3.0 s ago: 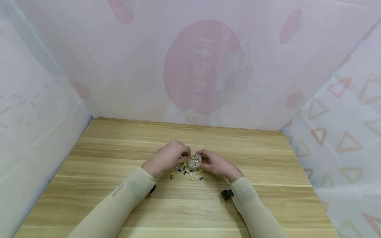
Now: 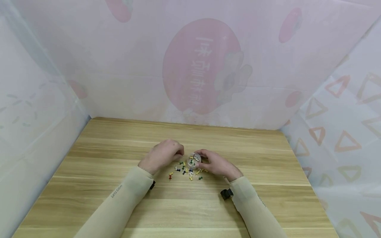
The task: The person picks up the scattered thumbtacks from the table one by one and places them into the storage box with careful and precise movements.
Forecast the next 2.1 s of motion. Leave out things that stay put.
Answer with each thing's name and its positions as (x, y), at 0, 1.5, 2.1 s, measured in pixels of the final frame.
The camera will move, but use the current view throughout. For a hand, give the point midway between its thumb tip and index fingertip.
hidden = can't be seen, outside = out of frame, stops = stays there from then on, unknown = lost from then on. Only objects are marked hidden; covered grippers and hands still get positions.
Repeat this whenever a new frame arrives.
left hand: (178, 157) (171, 162) unknown

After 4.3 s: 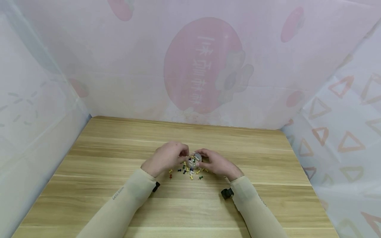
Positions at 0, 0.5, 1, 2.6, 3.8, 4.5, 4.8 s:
yellow thumbtack: (171, 171) (171, 171) hidden (190, 158) hidden hidden hidden
left hand: (183, 158) (170, 166) (167, 170) (183, 158) (173, 164) (166, 173) (166, 171)

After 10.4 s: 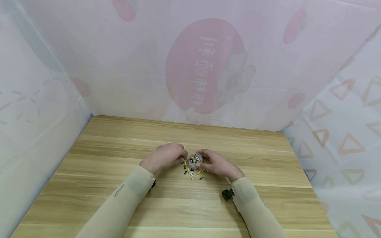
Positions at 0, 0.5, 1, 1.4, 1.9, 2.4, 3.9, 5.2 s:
green thumbtack: (185, 167) (185, 167) (185, 167) (185, 167) (185, 167) (185, 167) (181, 167) (192, 159)
left hand: (180, 160) (179, 164) (178, 160) (182, 156) (188, 159) (188, 157) (176, 167) (185, 160)

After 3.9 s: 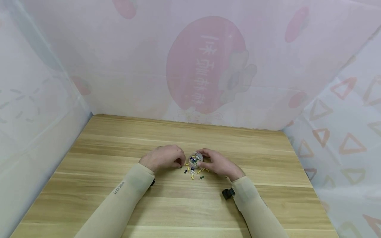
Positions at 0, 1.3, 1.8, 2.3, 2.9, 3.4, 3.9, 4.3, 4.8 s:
green thumbtack: (182, 166) (192, 158) hidden hidden hidden hidden hidden hidden hidden
yellow thumbtack: (186, 165) (186, 165) (186, 165) (186, 165) (186, 166) (183, 167) (182, 166) (185, 162) (194, 160)
left hand: (176, 166) (186, 159) (189, 158) (183, 157) (181, 167) (178, 168) (176, 167) (179, 163) (188, 161)

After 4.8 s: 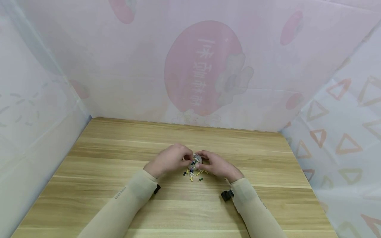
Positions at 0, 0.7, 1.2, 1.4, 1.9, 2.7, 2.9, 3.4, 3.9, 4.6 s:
dark blue thumbtack: (185, 174) (185, 174) (185, 174) (184, 175) (181, 174) (185, 168) (186, 166) (188, 163) (192, 161) hidden
left hand: (187, 162) (188, 162) (178, 169) (179, 171) (176, 171) (168, 172) (169, 172) (181, 163) (185, 160) (181, 160)

